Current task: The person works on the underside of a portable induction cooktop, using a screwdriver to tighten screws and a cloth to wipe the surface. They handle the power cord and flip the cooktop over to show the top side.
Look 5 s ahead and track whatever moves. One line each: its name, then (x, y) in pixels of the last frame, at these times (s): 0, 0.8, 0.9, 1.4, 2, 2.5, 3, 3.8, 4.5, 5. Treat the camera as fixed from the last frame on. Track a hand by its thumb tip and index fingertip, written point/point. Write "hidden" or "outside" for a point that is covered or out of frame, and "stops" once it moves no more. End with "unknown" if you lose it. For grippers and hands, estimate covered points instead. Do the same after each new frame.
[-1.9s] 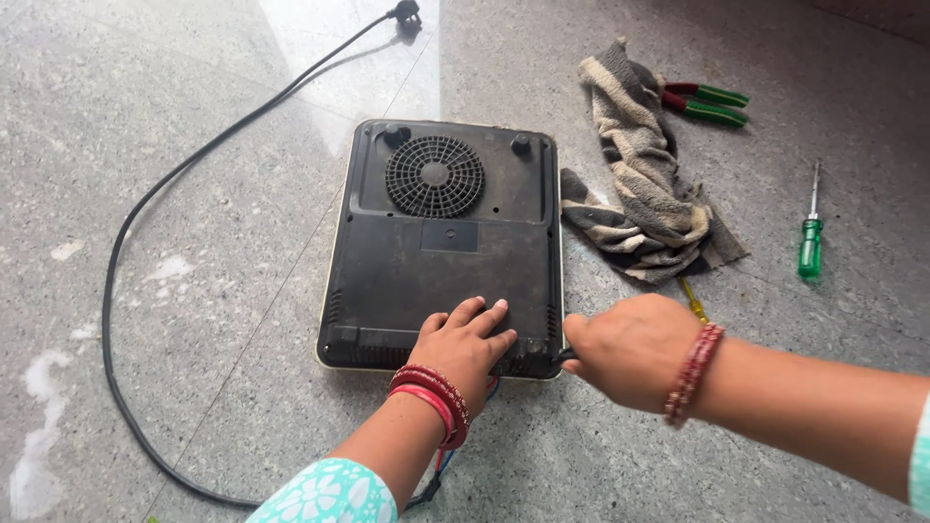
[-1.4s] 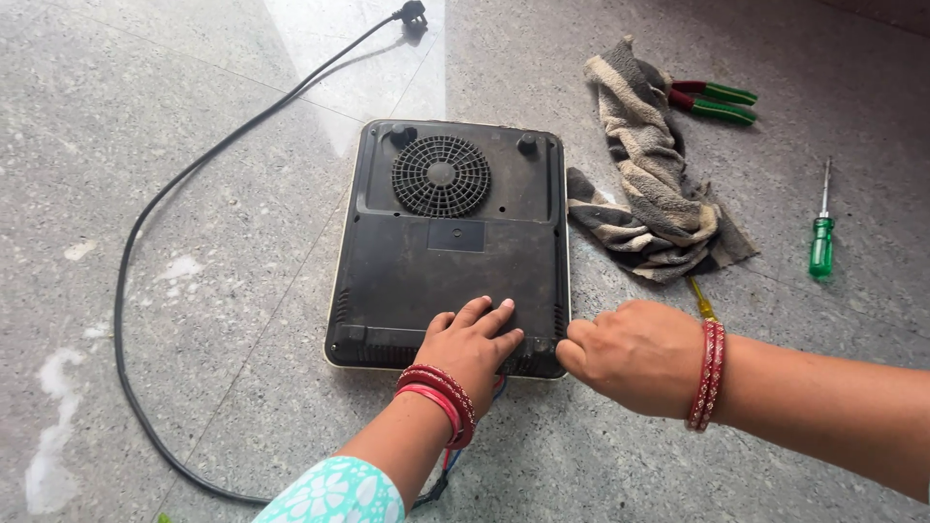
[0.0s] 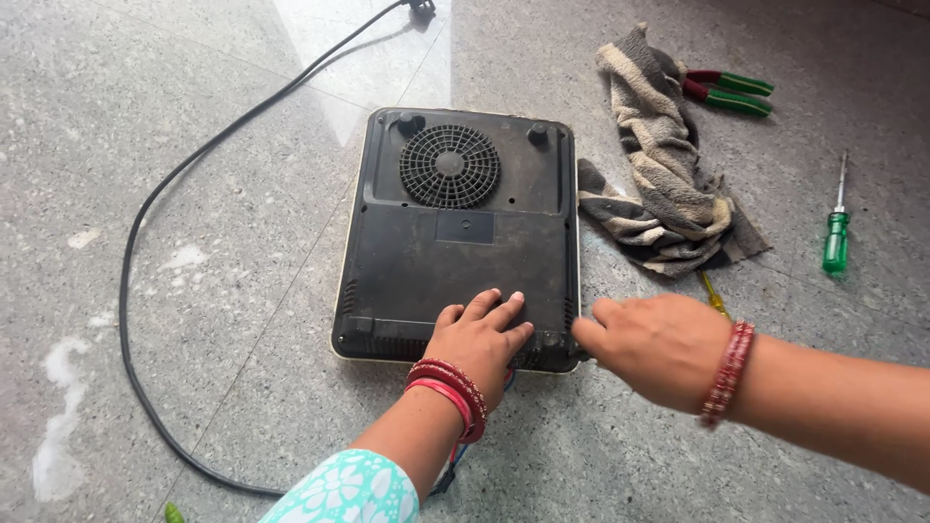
black-handled screwdriver: (580, 350) (579, 352) (579, 353) (582, 349) (585, 345) (579, 346) (573, 348) (575, 356) (344, 337) (330, 323)
left hand: (492, 368)/(527, 327) (494, 368)/(529, 327) (499, 366)/(531, 325) (499, 361)/(531, 322) (504, 348)/(528, 325) (505, 359)/(529, 328) (508, 352)/(530, 327) (502, 370)/(528, 333) (321, 313)/(332, 291) (355, 329)/(368, 313)
right hand: (606, 346)/(605, 339) (603, 356)/(602, 345) (615, 358)/(608, 348) (602, 353)/(600, 343) (594, 359)/(594, 332) (582, 367)/(586, 348) (578, 365)/(596, 345) (572, 355)/(597, 343) (363, 351)/(336, 330) (342, 327)/(323, 317)

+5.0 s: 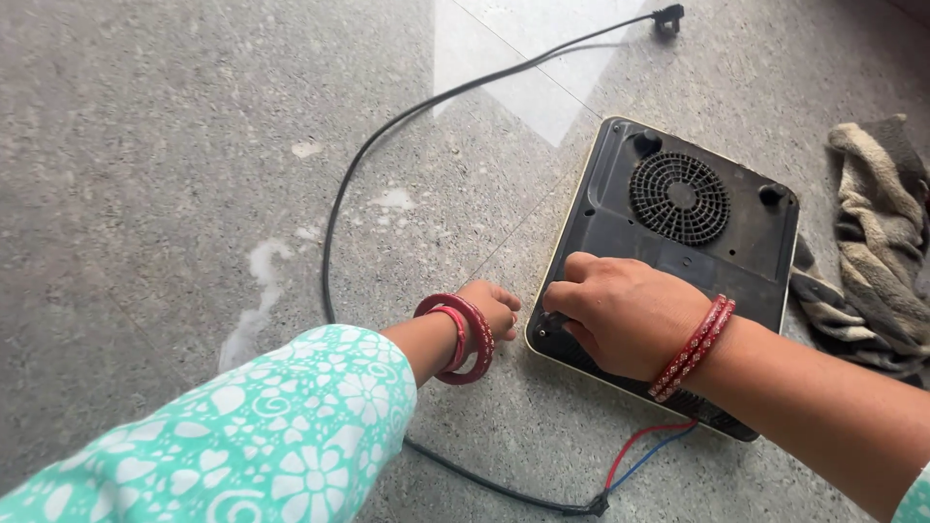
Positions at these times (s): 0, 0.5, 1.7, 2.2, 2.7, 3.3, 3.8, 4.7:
black-handled screwdriver: (558, 320) (550, 318) (550, 316) (549, 312) (536, 312) hidden hidden (560, 307)
left hand: (510, 319)/(520, 307) (536, 323)/(540, 317) (520, 327)/(539, 314) (521, 324)/(542, 315) (521, 322)/(538, 310) (523, 322)/(538, 312) (531, 321)/(535, 313) (520, 320)/(532, 312)
right hand: (572, 328)/(551, 311) (566, 322)/(548, 309) (562, 323)/(547, 307) (557, 322)/(547, 304) (541, 329)/(573, 318) (543, 301)/(590, 307) (549, 298)/(593, 307) (565, 322)/(576, 297)

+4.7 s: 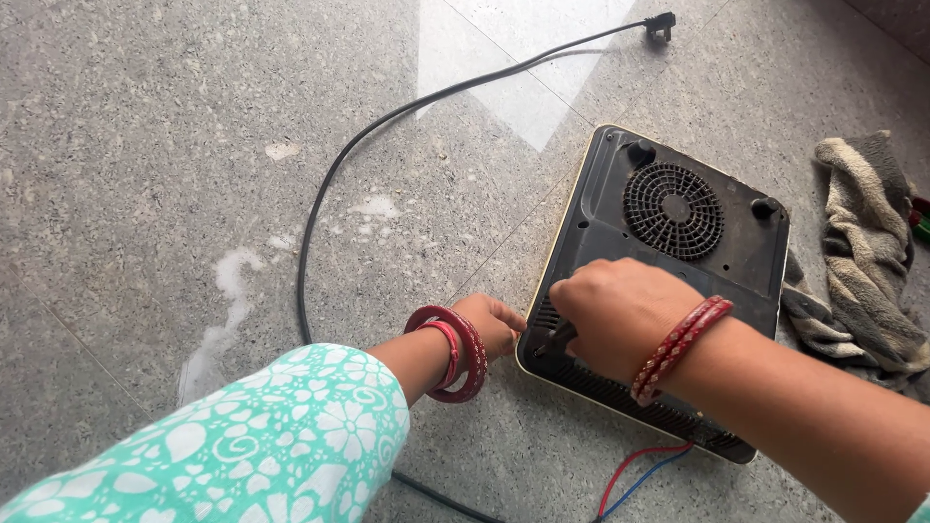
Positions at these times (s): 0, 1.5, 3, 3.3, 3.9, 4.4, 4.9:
right hand: (569, 350)/(579, 322) (558, 356)/(587, 335) (567, 356)/(588, 324) (561, 345)/(574, 320) (563, 344)/(564, 327) (552, 360)/(570, 309) (550, 340)/(592, 338)

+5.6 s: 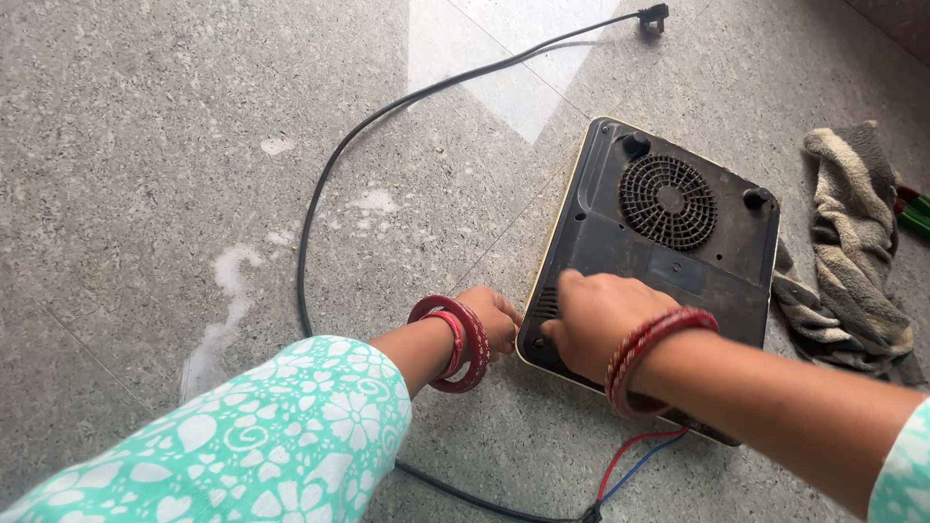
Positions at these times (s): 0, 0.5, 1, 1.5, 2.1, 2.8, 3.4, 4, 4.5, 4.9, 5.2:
right hand: (552, 330)/(587, 314) (560, 339)/(590, 338) (574, 351)/(576, 332) (560, 356)/(591, 318) (546, 319)/(589, 334) (559, 356)/(609, 359) (565, 342)/(597, 337) (575, 344)/(580, 330) (555, 351)/(576, 327) (571, 357)/(570, 345) (571, 354)/(569, 342)

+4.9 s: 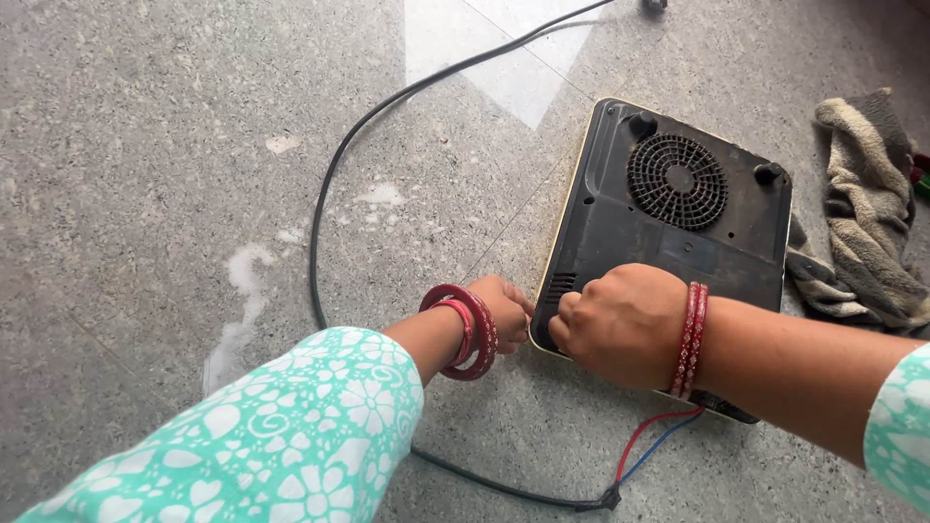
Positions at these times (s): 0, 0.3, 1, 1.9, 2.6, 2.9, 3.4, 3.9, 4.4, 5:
black-handled screwdriver: (561, 319) (555, 317) (543, 314) (549, 305) (543, 307) (542, 304) (605, 244) (707, 146) (724, 44) (659, 54)
left hand: (526, 329)/(539, 320) (527, 328)/(540, 321) (524, 322)/(536, 318) (524, 329)/(534, 320) (518, 332)/(534, 319) (518, 329)/(533, 318) (525, 286)/(530, 255) (493, 236)/(498, 208) (484, 212)/(480, 187) (603, 181)/(580, 156)
right hand: (582, 339)/(580, 328) (582, 337)/(579, 325) (564, 337)/(572, 322) (554, 322)/(572, 315) (556, 320)/(563, 318) (551, 321)/(562, 321) (560, 327)/(567, 318) (735, 164)/(735, 138) (737, 57)/(737, 33) (670, 55)/(659, 43)

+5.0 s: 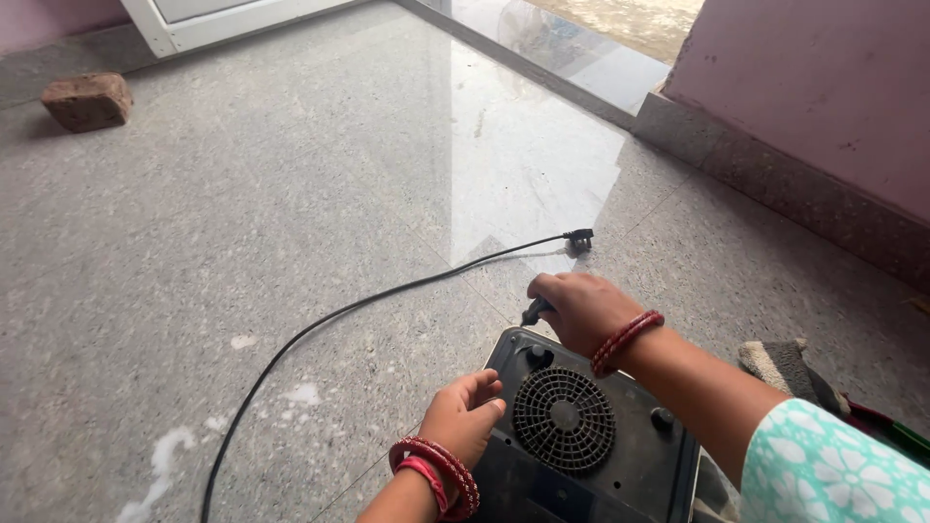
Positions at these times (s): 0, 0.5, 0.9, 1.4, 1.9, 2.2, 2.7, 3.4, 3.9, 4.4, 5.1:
black-handled screwdriver: (538, 307) (530, 305) (520, 309) (523, 312) (521, 310) (521, 312) (518, 315) (518, 310) (517, 306) (519, 311) (524, 302)
right hand: (544, 309)/(539, 298) (537, 308)/(531, 299) (529, 311)/(525, 301) (529, 313)/(526, 302) (527, 311)/(525, 300) (525, 314)/(531, 308) (507, 302)/(544, 310) (506, 310)/(537, 298) (503, 304)/(528, 283) (509, 304)/(538, 307) (517, 306)/(548, 302)

